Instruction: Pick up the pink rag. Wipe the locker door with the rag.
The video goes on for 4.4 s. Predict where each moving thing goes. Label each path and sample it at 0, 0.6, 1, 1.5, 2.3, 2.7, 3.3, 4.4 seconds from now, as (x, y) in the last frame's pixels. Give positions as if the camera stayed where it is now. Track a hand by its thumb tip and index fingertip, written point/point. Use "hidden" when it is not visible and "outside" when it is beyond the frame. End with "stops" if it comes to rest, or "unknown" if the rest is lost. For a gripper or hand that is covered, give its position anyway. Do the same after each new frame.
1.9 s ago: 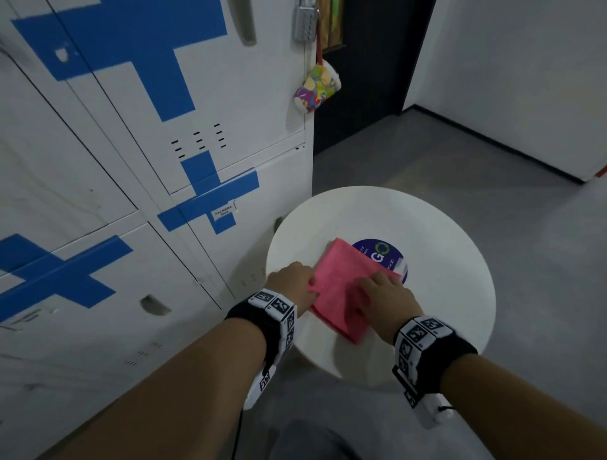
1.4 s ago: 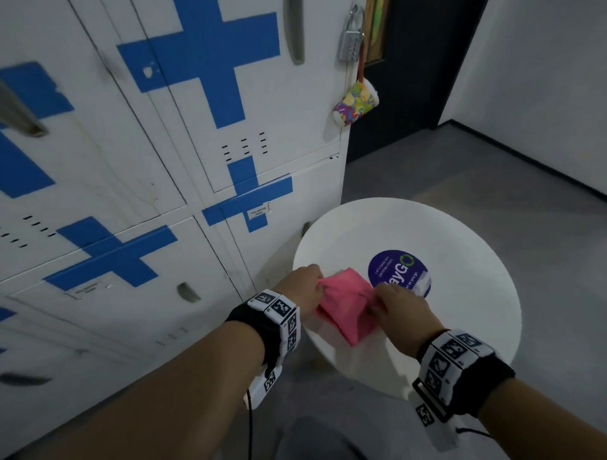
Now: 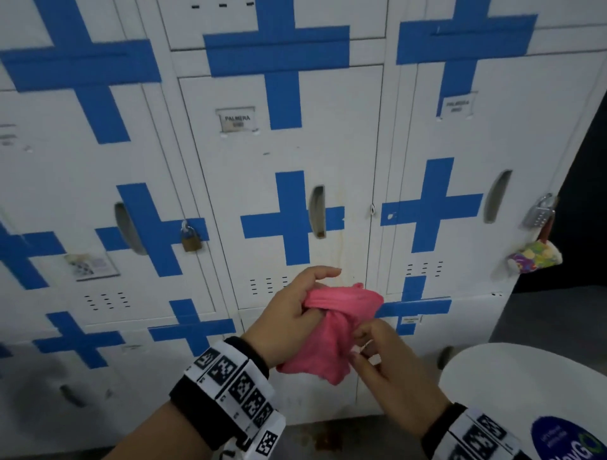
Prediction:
pink rag: (332, 330) (327, 319) (313, 298) (295, 273) (270, 223) (273, 230) (285, 257) (261, 220)
left hand: (321, 301)/(342, 271) (316, 291)/(325, 256) (326, 320)/(317, 279) (286, 264)/(285, 232) (289, 237)/(284, 205) (291, 246)/(293, 211) (284, 276)/(309, 244) (241, 208)/(244, 195)
right hand: (343, 353)/(346, 341) (328, 293)/(322, 298) (316, 276)/(310, 282) (316, 223)/(307, 229) (349, 168)/(349, 131) stops

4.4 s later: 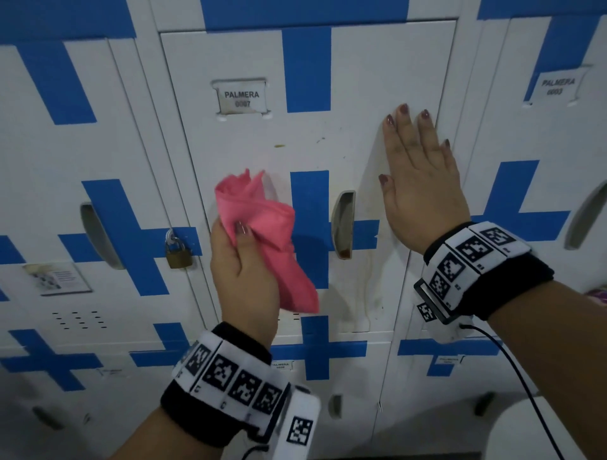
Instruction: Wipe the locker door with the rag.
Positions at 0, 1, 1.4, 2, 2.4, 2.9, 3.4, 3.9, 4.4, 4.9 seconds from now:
pink rag: (267, 239) (295, 236) (287, 269) (280, 158) (299, 195) (287, 232) (317, 149) (332, 183) (295, 204) (296, 236)
left hand: (240, 220)/(246, 201) (303, 256)/(322, 220) (295, 288)/(314, 254) (299, 170)/(297, 115) (309, 214)/(328, 173) (310, 239)/(319, 207) (337, 164)/(338, 113) (345, 205)/(363, 165) (306, 223)/(325, 195) (318, 255)/(319, 213)
right hand: (392, 172)/(396, 117) (387, 175)/(395, 117) (389, 176)/(394, 119) (387, 176)/(394, 118) (387, 177)/(394, 118) (388, 178)/(393, 120) (388, 179)/(392, 120) (379, 179)/(391, 120) (390, 178)/(395, 118) (388, 179)/(394, 119)

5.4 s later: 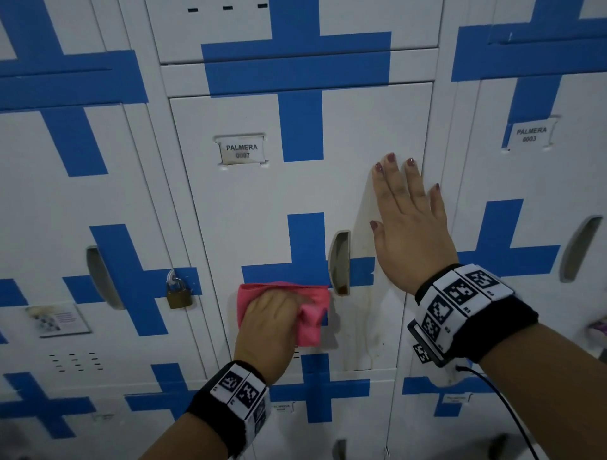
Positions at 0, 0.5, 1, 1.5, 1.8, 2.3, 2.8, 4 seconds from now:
pink rag: (286, 309) (274, 246) (275, 260) (279, 293) (284, 306) (293, 312) (334, 305) (352, 209)
left hand: (297, 318)/(307, 306) (293, 258)/(292, 229) (289, 288)/(301, 252) (283, 331)/(306, 296) (289, 333)/(307, 309) (293, 317)/(312, 296) (355, 342)/(353, 294) (314, 243)/(302, 186)
right hand: (380, 218)/(383, 165) (380, 218)/(383, 165) (380, 218)/(383, 165) (382, 220)/(383, 166) (380, 220)/(383, 166) (374, 217)/(375, 178) (323, 300)/(321, 306) (360, 230)/(371, 174)

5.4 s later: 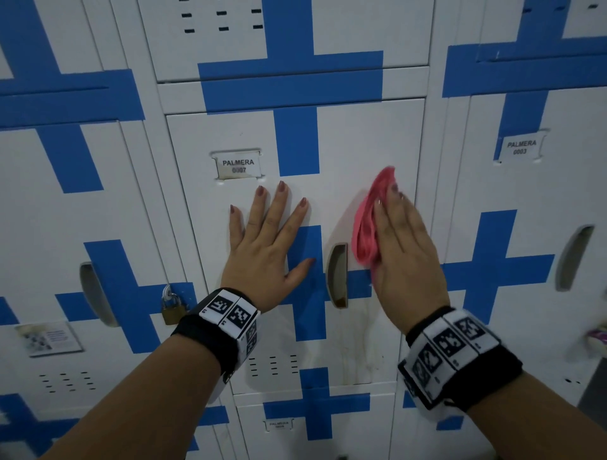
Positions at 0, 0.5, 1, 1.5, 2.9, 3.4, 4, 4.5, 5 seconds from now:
pink rag: (374, 218) (369, 205) (370, 229) (363, 215) (411, 233) (375, 276) (390, 245) (366, 274) (369, 302)
left hand: (312, 256)/(299, 200) (310, 255)/(298, 199) (310, 255)/(298, 200) (311, 256)/(299, 199) (310, 267)/(292, 214) (310, 268)/(291, 214) (307, 271)/(295, 222) (301, 286)/(296, 241) (301, 286)/(294, 242)
right hand: (378, 252)/(380, 198) (353, 231)/(367, 182) (362, 263)/(360, 219) (369, 257)/(361, 204) (397, 280)/(410, 203) (364, 342)/(367, 272) (380, 281)/(383, 217) (378, 325)/(358, 271) (379, 362)/(364, 304)

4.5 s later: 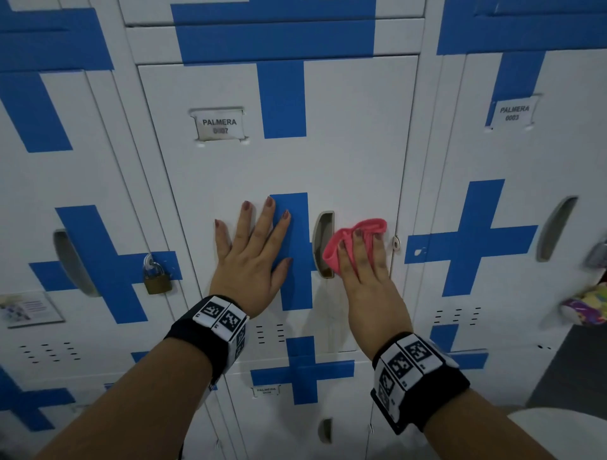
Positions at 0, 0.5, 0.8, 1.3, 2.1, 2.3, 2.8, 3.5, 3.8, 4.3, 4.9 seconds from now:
pink rag: (353, 244) (355, 272) (361, 282) (352, 263) (355, 290) (335, 291) (359, 291) (330, 296) (335, 315) (353, 332) (346, 329)
left hand: (287, 256)/(282, 209) (287, 256)/(280, 210) (287, 255)/(281, 211) (287, 278)/(285, 236) (288, 280)/(285, 237) (288, 280)/(286, 237) (287, 280)/(285, 238) (288, 280)/(286, 238) (288, 280)/(285, 238) (288, 280)/(286, 238) (281, 292)/(286, 254)
right hand: (364, 294)/(345, 241) (364, 330)/(351, 274) (364, 341)/(353, 281) (359, 310)/(344, 258) (324, 335)/(350, 267) (336, 344)/(324, 287) (358, 347)/(350, 288) (309, 357)/(321, 288) (355, 366)/(328, 314) (330, 387)/(349, 313) (326, 344)/(358, 303)

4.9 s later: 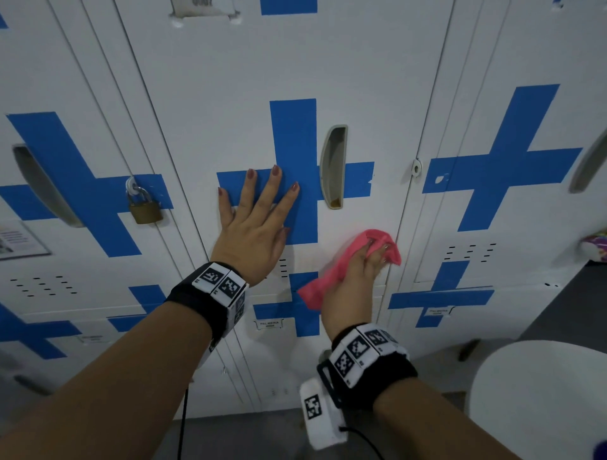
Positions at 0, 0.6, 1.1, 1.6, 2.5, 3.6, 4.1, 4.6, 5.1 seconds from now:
pink rag: (353, 264) (304, 274) (356, 280) (330, 291) (303, 256) (356, 294) (377, 290) (386, 285) (339, 297)
right hand: (331, 279)/(367, 237) (316, 317)/(298, 263) (351, 287)/(368, 251) (322, 301)/(339, 266) (313, 314)/(292, 257) (353, 319)/(329, 297) (379, 315)/(350, 288) (409, 337)/(379, 286) (331, 297)/(363, 282)

